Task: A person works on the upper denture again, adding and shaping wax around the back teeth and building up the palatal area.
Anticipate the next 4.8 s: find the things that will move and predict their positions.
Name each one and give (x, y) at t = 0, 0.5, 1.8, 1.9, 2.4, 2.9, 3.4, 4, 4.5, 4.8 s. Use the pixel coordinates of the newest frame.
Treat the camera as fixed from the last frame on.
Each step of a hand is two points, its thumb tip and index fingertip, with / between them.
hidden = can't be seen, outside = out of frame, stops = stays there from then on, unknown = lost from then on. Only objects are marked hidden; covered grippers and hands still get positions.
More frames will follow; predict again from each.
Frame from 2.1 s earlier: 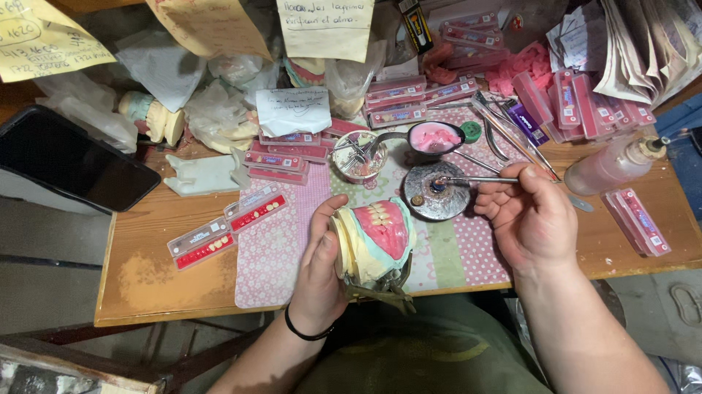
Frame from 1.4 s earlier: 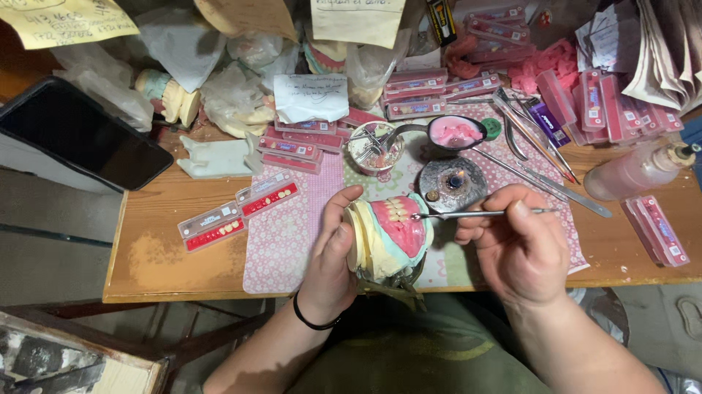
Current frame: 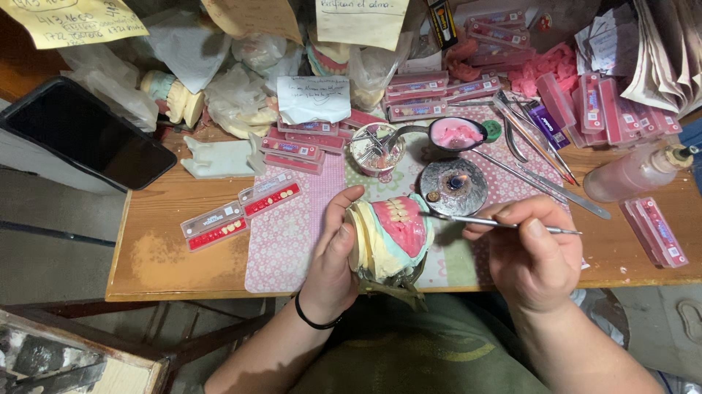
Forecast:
dental articulator with upper and lower wax dentures: (389, 243) (390, 244) (387, 245) (387, 245) (389, 243) (380, 239) (370, 237) (359, 244) (363, 242) (366, 239)
double-ended metal wax spatula: (500, 223) (490, 230) (499, 244) (506, 251) (546, 172) (557, 203) (515, 201) stops
left hand: (349, 229)/(361, 192) (347, 228)/(360, 192) (345, 227)/(359, 193) (348, 230)/(359, 192) (348, 230)/(359, 192) (336, 243)/(346, 192) (354, 287)/(316, 182) (376, 300)/(299, 202) (391, 293)/(305, 215) (391, 280)/(315, 226)
right hand: (527, 225)/(502, 221) (525, 232)/(492, 228) (530, 255)/(497, 243) (532, 265)/(506, 248) (563, 168)/(554, 166) (559, 239)/(543, 171) (521, 207)/(513, 195) (506, 209)/(521, 181) (401, 295)/(406, 213) (374, 292)/(388, 210)

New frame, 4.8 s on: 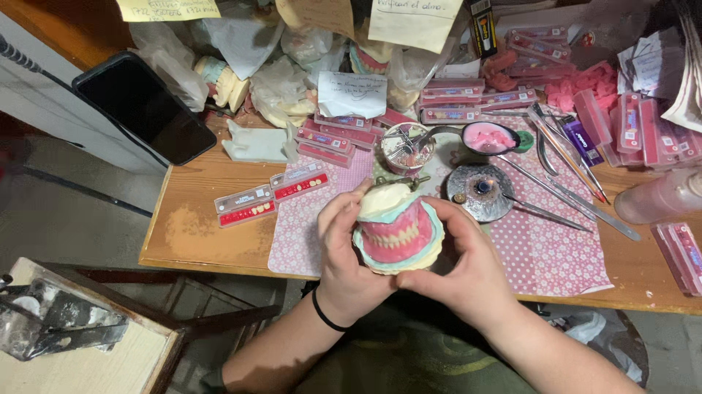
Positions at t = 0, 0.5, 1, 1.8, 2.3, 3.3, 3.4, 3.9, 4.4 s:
dental articulator with upper and lower wax dentures: (396, 228) (400, 224) (396, 224) (388, 214) (381, 181) stops
double-ended metal wax spatula: (545, 214) (545, 214) (545, 214) (545, 214) (545, 214) (535, 217) (534, 217) (550, 215) (554, 203)
left hand: (418, 269)/(351, 208) (373, 203)/(403, 174) (385, 194)/(397, 179) (378, 197)/(372, 173) (384, 166)/(370, 111) (345, 206)/(319, 175) (376, 254)/(350, 209) (399, 264)/(366, 215) (392, 157)/(383, 119)
right hand: (398, 280)/(417, 205) (405, 273)/(419, 206) (397, 272)/(414, 210) (394, 268)/(410, 208) (383, 256)/(406, 196) (556, 211)/(563, 194) (516, 239)/(550, 202) (551, 209)/(536, 201) (570, 200)/(553, 197)

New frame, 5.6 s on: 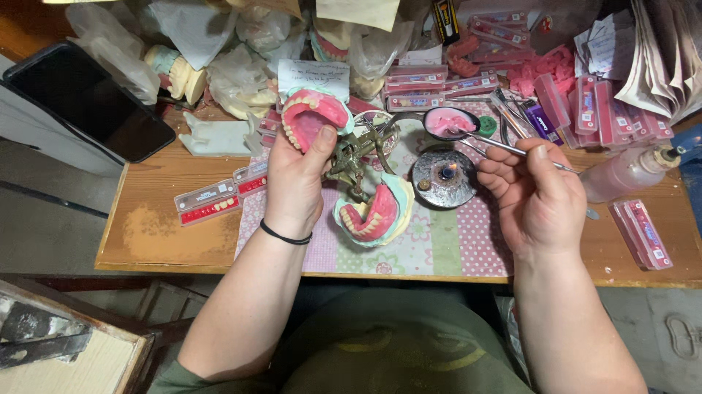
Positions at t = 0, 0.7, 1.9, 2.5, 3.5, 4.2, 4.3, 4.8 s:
double-ended metal wax spatula: (514, 151) (514, 174) (466, 216) (445, 226) (531, 166) (521, 158) (520, 158) (514, 156)
left hand: (329, 128)/(318, 114) (327, 129)/(320, 115) (333, 130)/(326, 122) (334, 130)/(327, 123) (336, 132)/(328, 132) stops
right hand: (537, 148)/(520, 146) (535, 170)/(521, 171) (497, 210)/(479, 209) (474, 230)/(461, 223) (558, 158)/(537, 159) (535, 157)/(525, 154) (534, 156)/(523, 153) (531, 152)/(518, 149)

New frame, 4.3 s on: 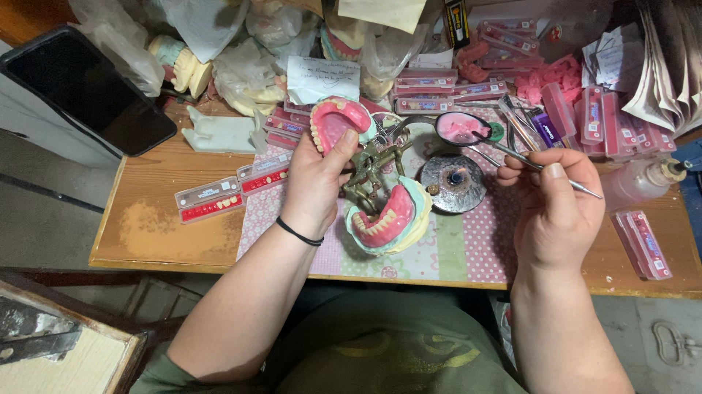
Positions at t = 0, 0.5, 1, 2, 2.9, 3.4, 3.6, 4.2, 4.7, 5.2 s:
double-ended metal wax spatula: (537, 165) (530, 163) (525, 158) (516, 201) (474, 232) (478, 256) (467, 260) (464, 269) (468, 268) (461, 279)
right hand: (550, 164)/(538, 160) (546, 159)/(532, 156) (547, 155)/(528, 151) (541, 194)/(514, 194) (501, 238)/(478, 230) (501, 272)/(482, 257) (486, 274)/(469, 262) (483, 290)/(455, 265) (483, 295)/(455, 262) (468, 311)/(448, 270)

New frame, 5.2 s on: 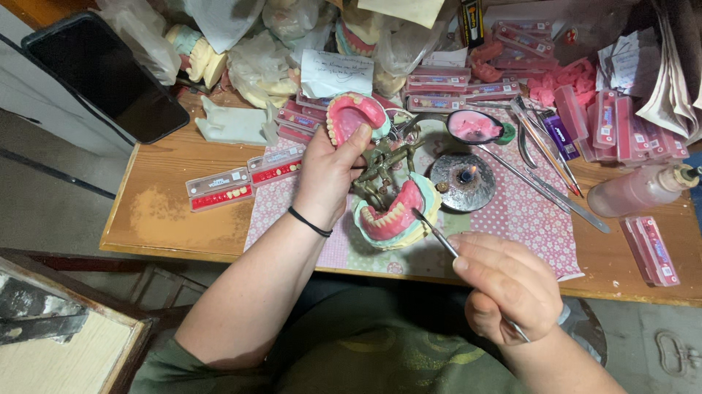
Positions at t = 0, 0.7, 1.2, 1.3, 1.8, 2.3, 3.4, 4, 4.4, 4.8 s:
dental articulator with upper and lower wax dentures: (382, 167) (379, 169) (372, 171) (370, 170) (368, 167) (364, 176) (353, 197) (351, 195) stops
double-ended metal wax spatula: (472, 274) (557, 207) (564, 180) (572, 189) (526, 201) (530, 201) (549, 187) (473, 241) (448, 252) (440, 254)
left hand: (366, 127)/(356, 130) (367, 128)/(356, 128) (364, 129)/(352, 113) (362, 129)/(349, 108) (377, 130)/(360, 114) (372, 134)/(358, 124) (359, 162)/(345, 155) (359, 169)/(332, 138) (343, 247)/(336, 186) (377, 277)/(365, 212)
right hand: (478, 305)/(458, 265) (581, 217)/(558, 198) (571, 177)/(568, 174) (580, 183)/(577, 182) (530, 194)/(517, 186) (538, 192)/(526, 192) (551, 183)/(542, 173) (455, 241)/(461, 227) (427, 251)/(442, 248) (418, 253)/(437, 253)

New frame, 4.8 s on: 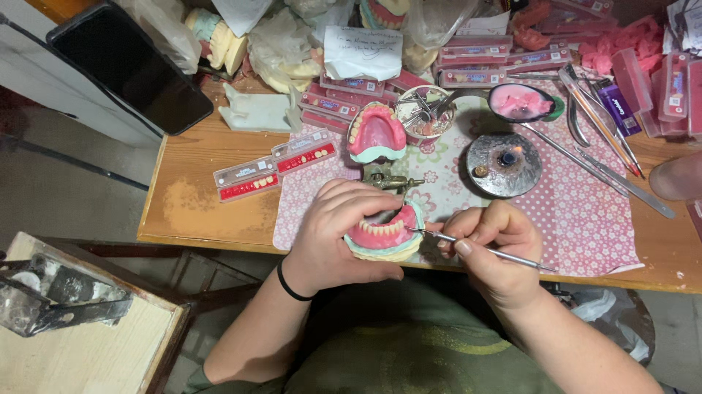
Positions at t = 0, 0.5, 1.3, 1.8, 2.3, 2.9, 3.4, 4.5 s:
double-ended metal wax spatula: (480, 248) (474, 250) (472, 259) (467, 268) (466, 259) (495, 215) (443, 211) (456, 211)
left hand: (411, 274)/(397, 204) (413, 271)/(403, 211) (414, 270)/(404, 210) (415, 270)/(407, 212) (414, 271)/(403, 211) (408, 280)/(375, 194) (402, 280)/(364, 194) (402, 280)/(362, 191)
right hand: (456, 247)/(477, 247) (449, 250)/(473, 251) (442, 256)/(465, 260) (433, 257)/(453, 263) (437, 249)/(456, 255) (474, 219)/(461, 207) (410, 218)/(422, 220) (416, 216)/(443, 223)

